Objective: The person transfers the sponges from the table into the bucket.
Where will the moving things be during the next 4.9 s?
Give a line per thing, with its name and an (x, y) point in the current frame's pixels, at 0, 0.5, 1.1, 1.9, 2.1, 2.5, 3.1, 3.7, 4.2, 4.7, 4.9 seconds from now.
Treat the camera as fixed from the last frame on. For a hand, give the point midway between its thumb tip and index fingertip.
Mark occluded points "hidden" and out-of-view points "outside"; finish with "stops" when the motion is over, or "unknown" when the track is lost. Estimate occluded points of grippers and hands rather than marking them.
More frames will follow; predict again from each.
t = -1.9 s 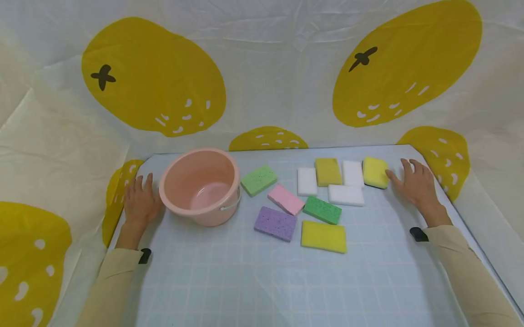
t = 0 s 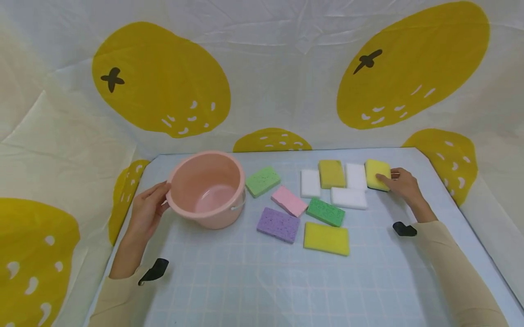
yellow sponge with dark scouring back: (377, 175) (376, 175) (377, 176) (378, 163) (374, 160) (359, 151) (334, 147) (301, 145) (274, 146) (246, 153) (231, 159)
right hand: (390, 174) (390, 173) (392, 171) (394, 159) (390, 156) (374, 148) (346, 142) (312, 138) (285, 140) (254, 145) (239, 151)

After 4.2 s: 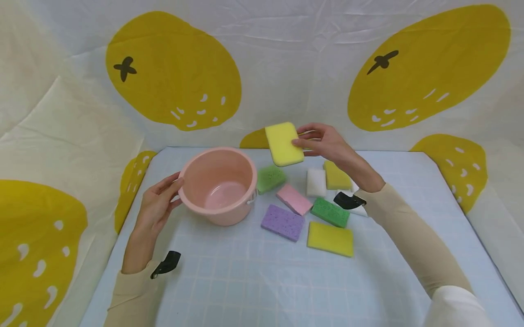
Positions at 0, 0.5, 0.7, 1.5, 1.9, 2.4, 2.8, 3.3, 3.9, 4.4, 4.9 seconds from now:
yellow sponge with dark scouring back: (284, 144) (256, 150) (241, 154) (211, 187) (218, 195) (221, 200) stops
right hand: (295, 138) (264, 142) (249, 147) (210, 175) (216, 190) (217, 193) (215, 192) (220, 176) (245, 152) (263, 153) (268, 158)

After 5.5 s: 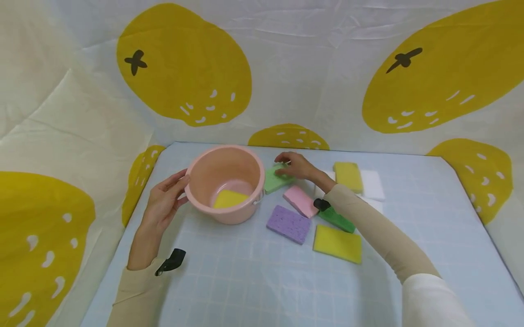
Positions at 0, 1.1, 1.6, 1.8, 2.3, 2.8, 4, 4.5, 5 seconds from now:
light green sponge: (278, 178) (284, 177) (288, 168) (289, 164) (287, 157) (273, 149) (228, 177) (224, 190) (228, 195)
right hand: (275, 168) (284, 169) (293, 163) (294, 160) (295, 154) (282, 146) (234, 172) (227, 185) (229, 192)

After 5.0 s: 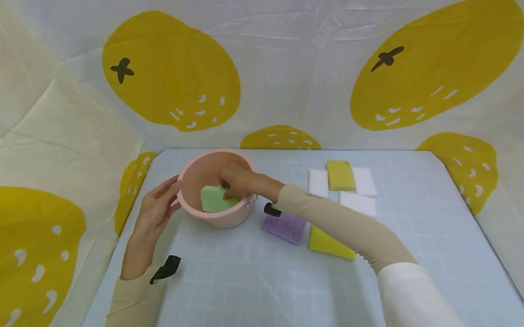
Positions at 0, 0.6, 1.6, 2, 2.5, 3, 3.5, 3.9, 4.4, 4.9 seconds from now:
right hand: (221, 195) (223, 188) (221, 177) (230, 171) (246, 166) (263, 173) (270, 190) (271, 202) (273, 215) (273, 218)

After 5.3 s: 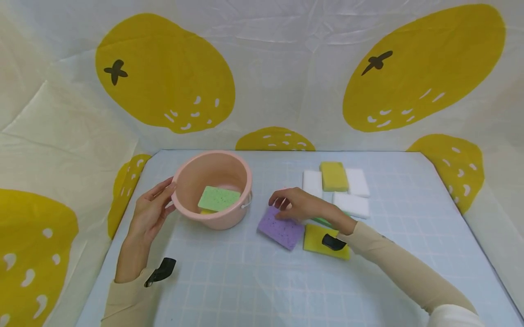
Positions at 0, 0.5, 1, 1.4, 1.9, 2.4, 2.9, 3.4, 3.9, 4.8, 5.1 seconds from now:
purple sponge: (281, 228) (280, 222) (274, 212) (260, 203) (242, 191) (226, 179) (216, 177) (209, 189) (211, 197) (216, 197) (216, 197)
right hand: (272, 213) (275, 207) (271, 194) (259, 183) (243, 171) (228, 160) (219, 160) (208, 173) (206, 184) (211, 180) (214, 177)

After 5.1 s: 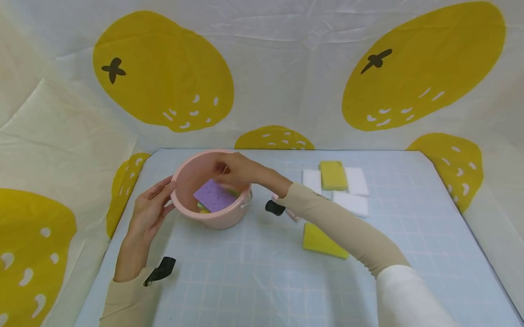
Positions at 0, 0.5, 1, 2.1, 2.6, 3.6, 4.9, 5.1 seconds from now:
pink sponge: (292, 213) (292, 213) (292, 213) (292, 213) (288, 202) (287, 204) (278, 188) (273, 183)
right hand: (212, 176) (224, 170) (244, 166) (276, 179) (283, 189) (282, 191) (280, 171) (276, 167)

